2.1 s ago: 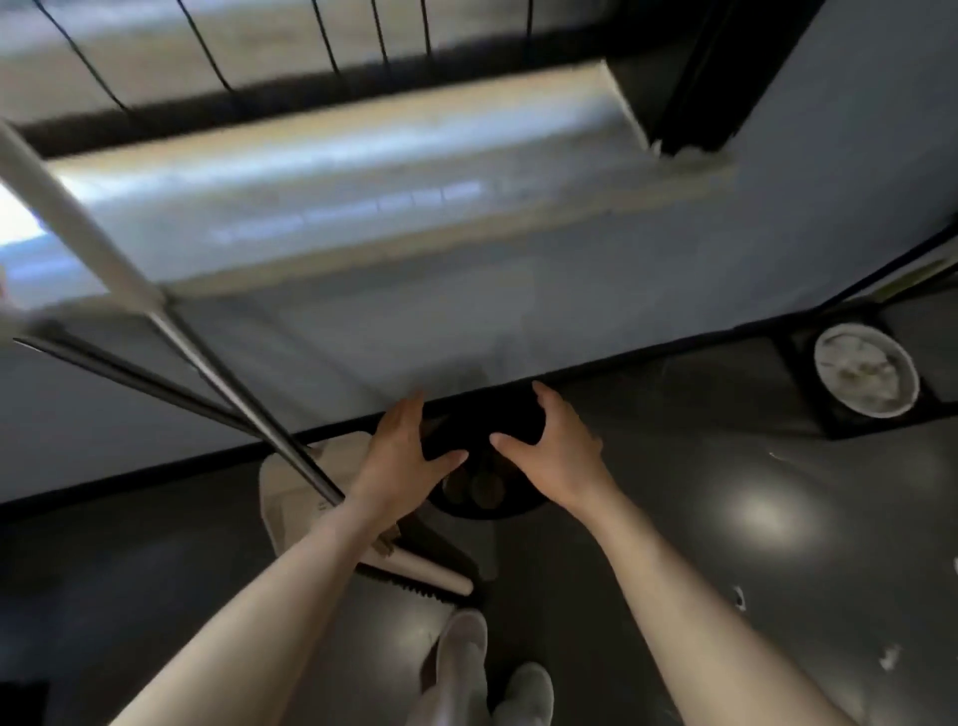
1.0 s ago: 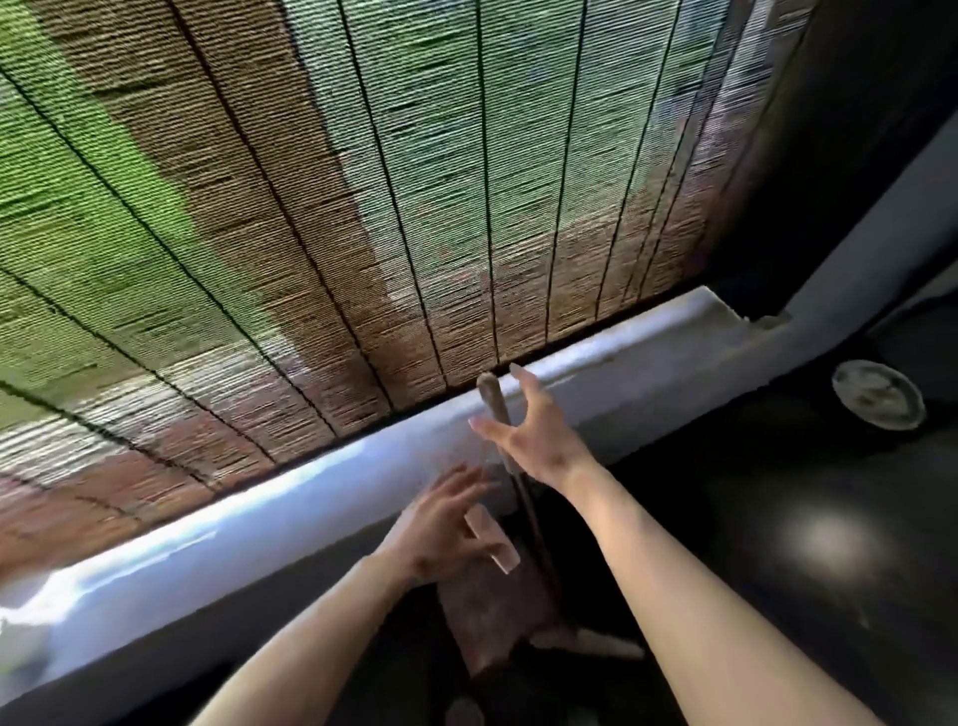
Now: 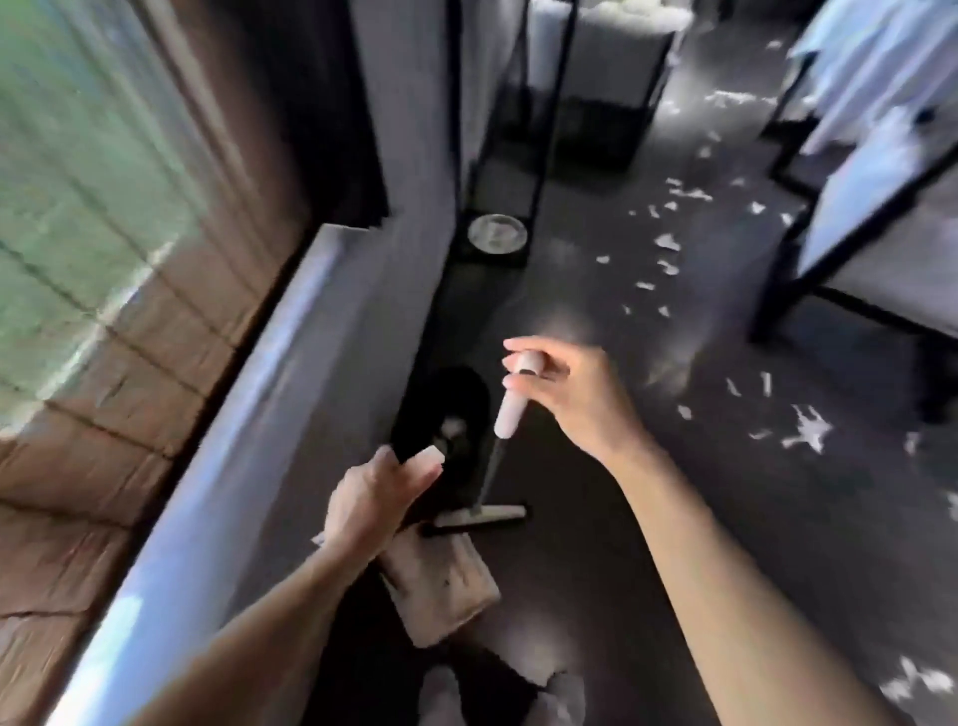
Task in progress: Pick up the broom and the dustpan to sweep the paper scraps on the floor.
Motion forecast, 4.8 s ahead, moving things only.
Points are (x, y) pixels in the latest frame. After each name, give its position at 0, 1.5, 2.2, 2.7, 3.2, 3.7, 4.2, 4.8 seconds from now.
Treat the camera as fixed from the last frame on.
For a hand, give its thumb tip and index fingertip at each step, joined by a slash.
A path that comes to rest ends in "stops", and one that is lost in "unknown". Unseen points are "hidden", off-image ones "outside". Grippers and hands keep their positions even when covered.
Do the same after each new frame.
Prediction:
broom with metal shaft: (493, 464) (781, 504) (645, 566) (682, 551) (807, 607) outside outside outside
beige long-handled dustpan: (437, 581) (563, 511) (569, 515) (566, 525) (638, 596) (814, 623) outside outside
left hand: (428, 468)/(418, 457) (642, 533)/(636, 519) (647, 553)/(643, 539) (644, 557)/(637, 543) (825, 610)/(863, 556) outside outside outside
right hand: (507, 384)/(501, 349) outside (719, 683)/(731, 641) (742, 711)/(733, 701) outside outside outside outside

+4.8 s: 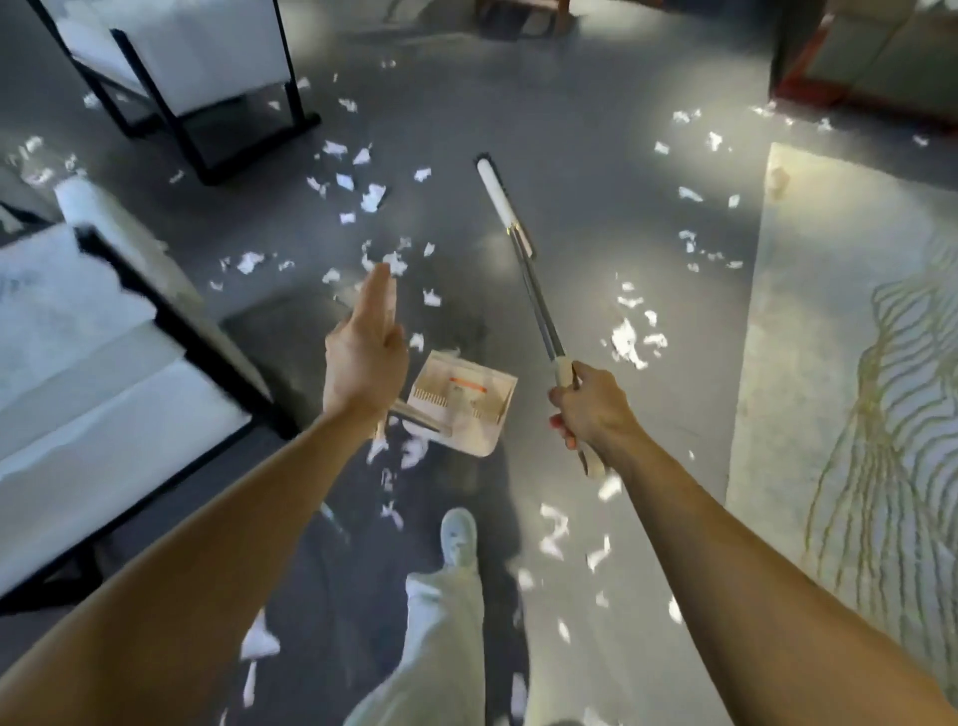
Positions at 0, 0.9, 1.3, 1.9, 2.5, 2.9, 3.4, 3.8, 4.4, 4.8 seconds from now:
broom with metal shaft: (539, 304) outside outside outside outside outside outside outside outside outside
beige long-handled dustpan: (460, 403) outside outside outside outside outside outside outside outside outside
left hand: (379, 329)/(387, 263) outside outside outside outside outside outside outside outside outside
right hand: (554, 387)/(552, 376) outside outside outside outside outside outside outside outside outside

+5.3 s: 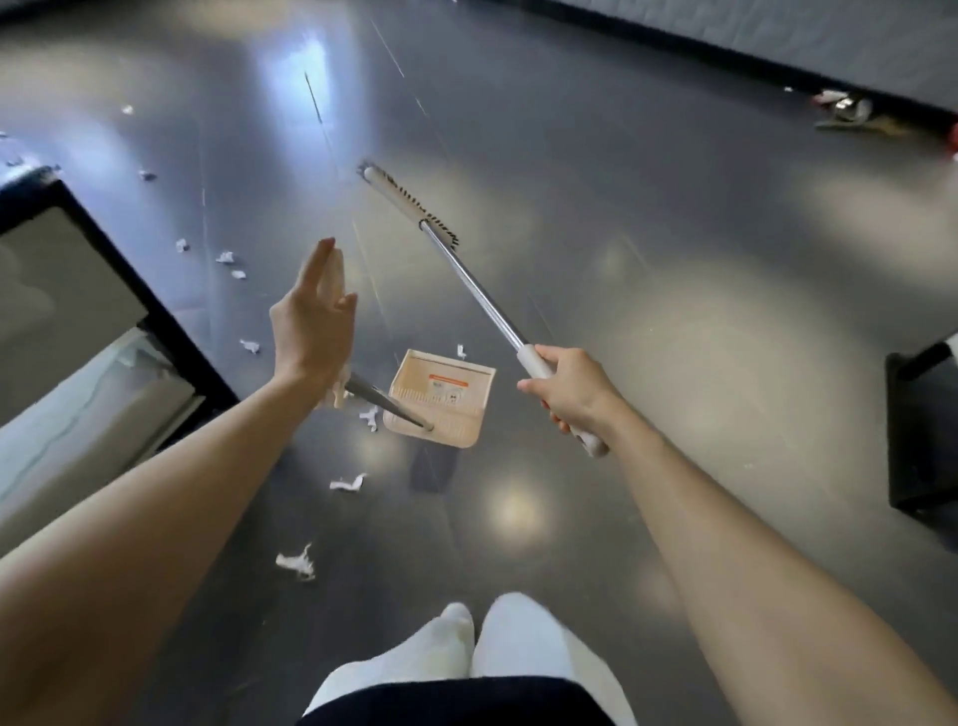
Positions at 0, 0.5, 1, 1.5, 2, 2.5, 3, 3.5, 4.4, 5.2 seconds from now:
broom with metal shaft: (477, 293) (374, 54) outside outside outside outside outside outside outside outside
beige long-handled dustpan: (440, 398) (370, 106) outside outside outside outside outside outside outside outside
left hand: (348, 290)/(325, 234) (303, 46)/(276, 14) outside outside outside outside outside outside outside outside
right hand: (524, 382)/(517, 362) (408, 98)/(403, 94) outside outside outside outside outside outside outside outside

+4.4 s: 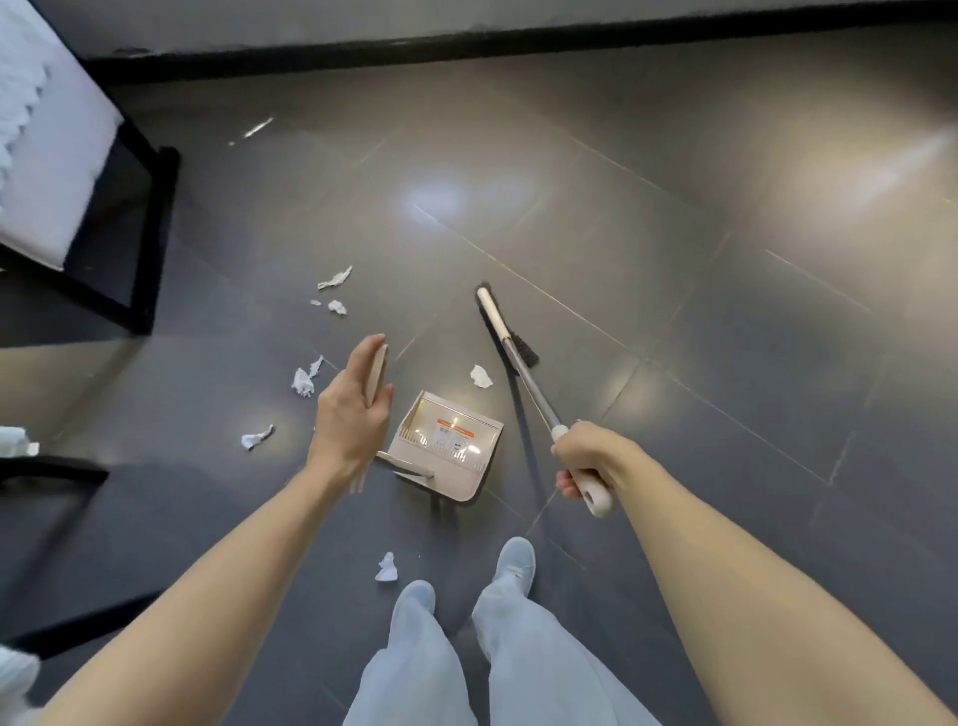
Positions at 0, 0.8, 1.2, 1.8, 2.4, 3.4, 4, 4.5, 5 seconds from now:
broom with metal shaft: (533, 389) (470, 323) (374, 190) (332, 110) (302, 61) outside outside (262, 66) (272, 106)
beige long-handled dustpan: (445, 446) (441, 378) (369, 280) (325, 147) (305, 112) outside outside (279, 60) (364, 159)
left hand: (385, 385)/(380, 336) (365, 318)/(344, 272) (298, 255)/(265, 220) (254, 147)/(215, 132) (221, 109)/(184, 91) outside outside (234, 78)/(190, 69) (328, 203)/(284, 196)
right hand: (569, 449)/(561, 456) (544, 368)/(539, 371) (413, 222)/(437, 245) (392, 119)/(386, 120) (377, 34)/(357, 52) outside outside (313, 56)/(311, 46) (327, 89)/(332, 85)

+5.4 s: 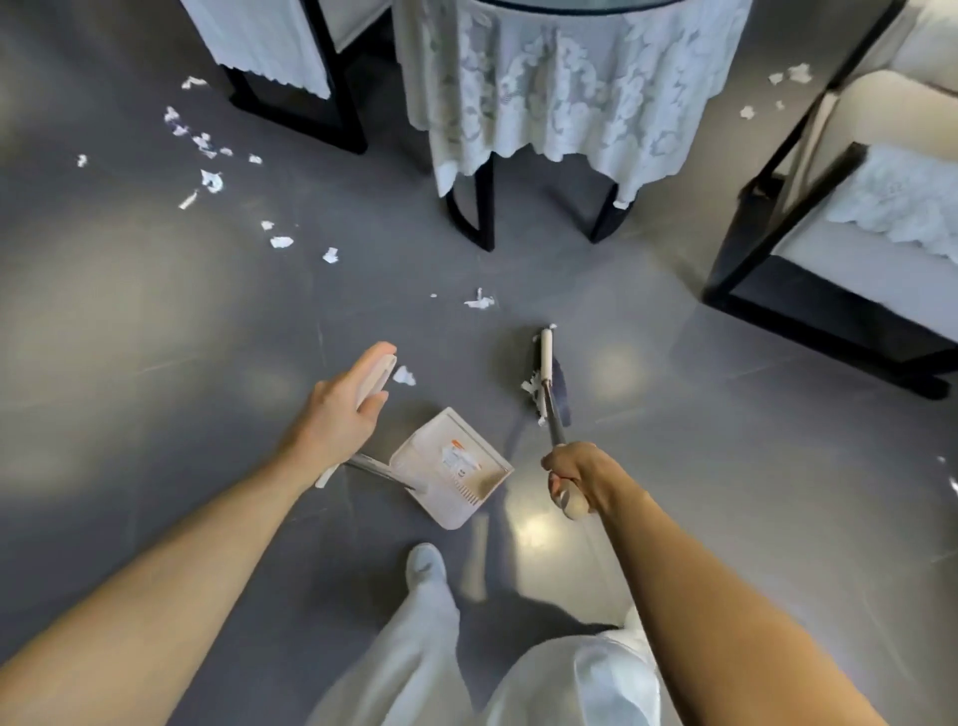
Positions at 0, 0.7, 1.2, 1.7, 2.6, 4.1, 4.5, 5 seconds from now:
broom with metal shaft: (554, 416) (456, 302) (362, 284) (349, 265) (269, 306) (305, 182) (311, 188) (213, 212)
beige long-handled dustpan: (451, 467) (278, 383) (245, 336) (216, 332) (236, 317) (213, 220) (221, 176) (176, 188)
jagged white paper scrap: (479, 301) (479, 301) (325, 239) (430, 291) (430, 291) (430, 291) (285, 154) hidden
left hand: (381, 391)/(390, 344) (217, 326)/(225, 288) (183, 290)/(189, 256) (170, 287)/(180, 253) (198, 250)/(202, 215) (161, 169)/(165, 141) (189, 130)/(196, 102) (163, 133)/(177, 107)
right hand: (562, 476)/(559, 484) (472, 362)/(462, 364) (376, 324)/(381, 332) (346, 317)/(364, 316) (291, 367)/(296, 353) (314, 237)/(315, 241) (320, 229)/(319, 240) (191, 260)/(214, 270)

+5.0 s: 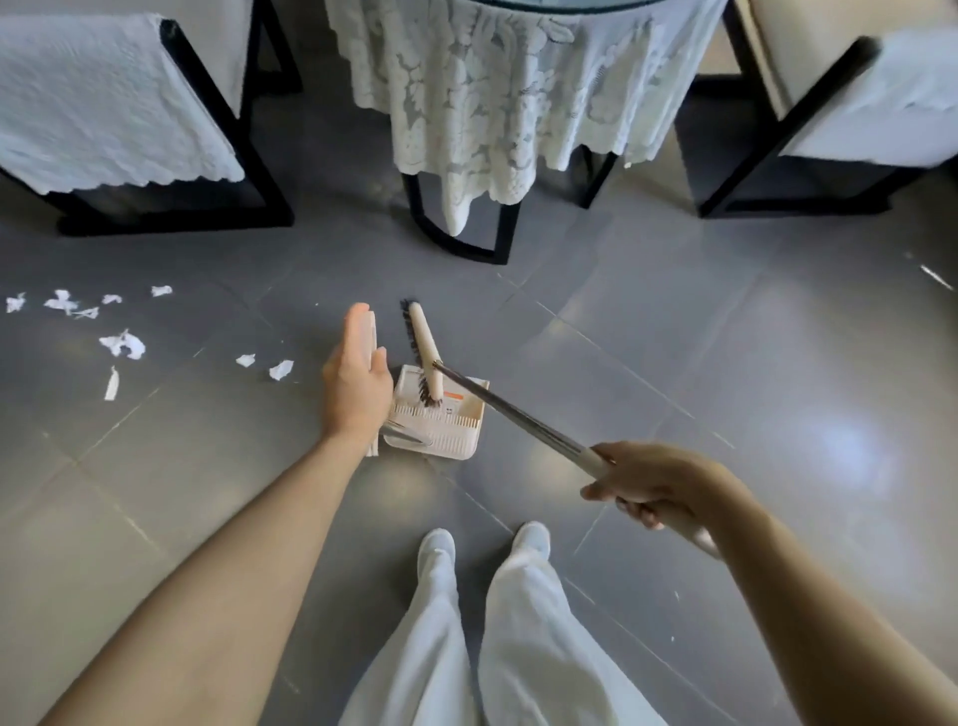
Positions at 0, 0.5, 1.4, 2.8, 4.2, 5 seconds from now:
broom with metal shaft: (516, 416) (475, 430) (51, 386) outside outside outside
beige long-handled dustpan: (437, 413) (381, 473) outside outside outside outside
left hand: (372, 355)/(364, 311) (280, 434)/(263, 386) outside outside outside outside
right hand: (588, 492)/(596, 483) (537, 512)/(542, 502) (77, 433)/(54, 440) outside outside outside

